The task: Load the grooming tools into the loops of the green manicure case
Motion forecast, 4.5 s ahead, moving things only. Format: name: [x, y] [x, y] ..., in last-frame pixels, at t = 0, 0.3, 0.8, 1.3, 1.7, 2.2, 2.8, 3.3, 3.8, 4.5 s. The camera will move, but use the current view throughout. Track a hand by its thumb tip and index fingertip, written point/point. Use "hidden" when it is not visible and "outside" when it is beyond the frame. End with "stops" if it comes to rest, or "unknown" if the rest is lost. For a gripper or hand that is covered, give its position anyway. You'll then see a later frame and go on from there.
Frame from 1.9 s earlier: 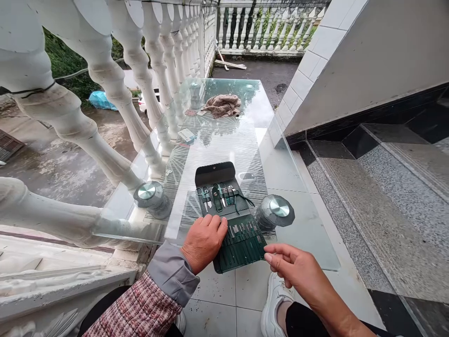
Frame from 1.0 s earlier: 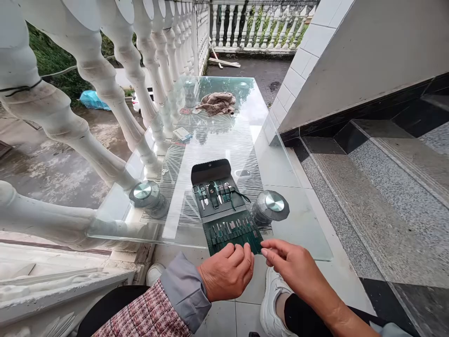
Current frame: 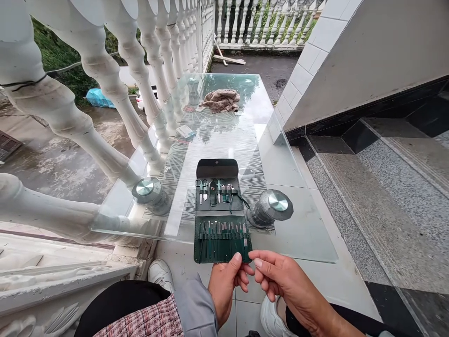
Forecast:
green-handled nail file: [246, 244] [247, 245] [245, 259] [252, 267] [295, 226] [289, 219] stops
pair of green-handled manicure tools: hidden hidden hidden hidden hidden [242, 241] [242, 241] [243, 242] [243, 252] [246, 252]
left hand: [243, 253]/[253, 278] [246, 255]/[252, 281] [240, 252]/[245, 281] [238, 250]/[247, 275] [238, 249]/[247, 276] [238, 251]/[244, 276] [241, 253]/[244, 274] [241, 253]/[244, 277] stops
right hand: [253, 256]/[247, 258] [246, 258]/[251, 267] [247, 278]/[250, 284] [250, 283]/[257, 287] [292, 229]/[296, 237] [294, 228]/[298, 227] [248, 261]/[250, 263] [244, 260]/[251, 271] [238, 272]/[243, 284] [243, 266]/[247, 286]

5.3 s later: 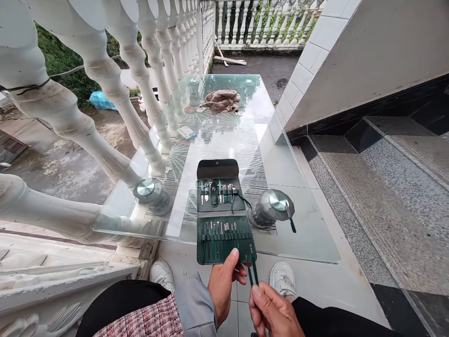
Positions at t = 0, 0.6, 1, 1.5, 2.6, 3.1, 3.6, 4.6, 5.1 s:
pair of green-handled manicure tools: [265, 229] [278, 212] stops
pair of green pointed manicure tools: hidden [235, 242] [235, 242] [238, 243] [240, 252] [243, 278] [246, 277] [271, 215] [271, 215]
left hand: [237, 250]/[248, 267] [235, 252]/[243, 263] [231, 252]/[238, 268] [233, 255]/[236, 270] [235, 254]/[235, 277] [233, 250]/[234, 266] [233, 249]/[236, 265] [223, 249]/[232, 267] unknown

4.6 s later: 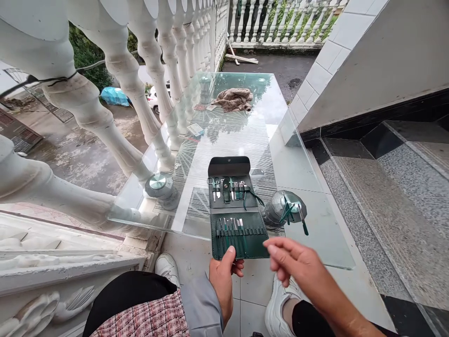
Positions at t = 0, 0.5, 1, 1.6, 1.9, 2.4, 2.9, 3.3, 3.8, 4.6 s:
pair of green flat-bladed manicure tools: [241, 235] [245, 237] [246, 244] [294, 217] [291, 214] [291, 216] [291, 216] [291, 216] [291, 216] hidden
pair of thin green manicure picks: hidden hidden hidden [234, 233] [234, 233] [234, 233] [237, 236] [237, 240] [239, 250] [291, 215]
right hand: [268, 247]/[265, 244] [244, 255]/[244, 271] [242, 260]/[248, 282] [286, 232]/[288, 248] [291, 222]/[289, 232] [247, 249]/[240, 252] [234, 253]/[237, 263] [237, 256]/[243, 266] [242, 271]/[246, 282] [293, 226]/[285, 220]

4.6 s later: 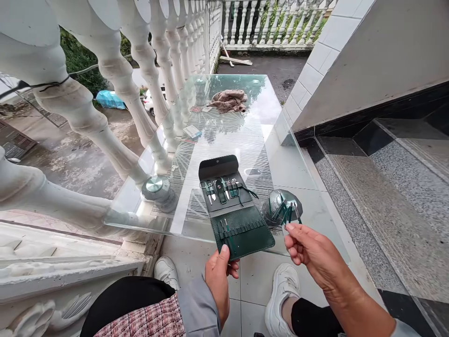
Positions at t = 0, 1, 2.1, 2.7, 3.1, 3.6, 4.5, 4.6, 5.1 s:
slim green manicure tool: [226, 232] [234, 240] [274, 228] [275, 217] hidden hidden hidden hidden hidden
thin green manicure pick: hidden hidden [228, 240] [228, 240] [231, 243] [232, 250] [278, 215] [272, 215] [269, 212]
left hand: [228, 244]/[237, 258] [230, 248]/[238, 274] [229, 246]/[240, 255] [225, 245]/[232, 264] [230, 247]/[232, 270] [226, 247]/[230, 264] [227, 245]/[236, 260] [227, 246]/[236, 261] [229, 246]/[231, 266]
right hand: [289, 225]/[281, 220] [233, 254]/[236, 267] [267, 243]/[271, 262] [235, 258]/[232, 265] [231, 256]/[234, 271] [234, 268]/[243, 283] [276, 225]/[274, 234] [276, 226]/[273, 234] [238, 253]/[246, 269]

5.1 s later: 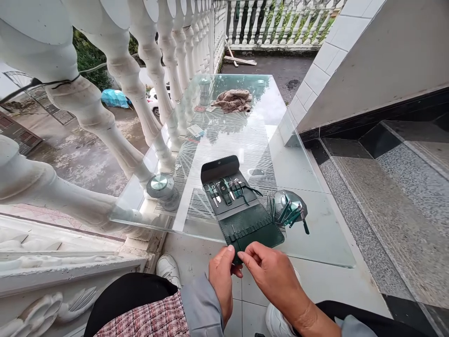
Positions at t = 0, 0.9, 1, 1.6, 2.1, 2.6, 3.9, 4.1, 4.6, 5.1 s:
thin green manicure pick: [236, 239] [246, 261] [259, 246] [278, 212] [270, 205] hidden hidden hidden hidden hidden
left hand: [233, 245]/[235, 264] [232, 244]/[238, 262] [232, 244]/[238, 260] [228, 243]/[235, 259] [237, 247]/[238, 249] [251, 265]/[257, 288] [257, 235]/[253, 217] stops
right hand: [242, 252]/[250, 267] [254, 274]/[262, 290] [261, 259]/[269, 275] [282, 219]/[285, 233] [272, 222]/[266, 218] [271, 210]/[267, 207] [268, 203]/[264, 202] [276, 205]/[273, 207] [305, 194]/[297, 195] [300, 189]/[291, 189]

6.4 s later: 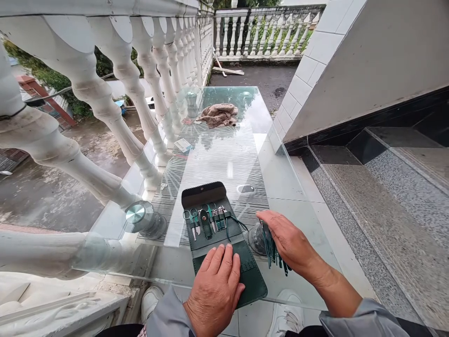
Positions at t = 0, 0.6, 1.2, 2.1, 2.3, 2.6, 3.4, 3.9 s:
green cuticle nippers: [233, 221] [233, 221] [233, 221] [233, 221] [233, 221] [233, 221] [250, 230] [259, 192]
right hand: [273, 228]/[257, 216] [284, 229]/[268, 220] [271, 247]/[259, 234] [292, 254]/[284, 234] [291, 244]/[283, 230] [250, 239]/[248, 242] [262, 231]/[263, 239] [268, 202]/[267, 207]

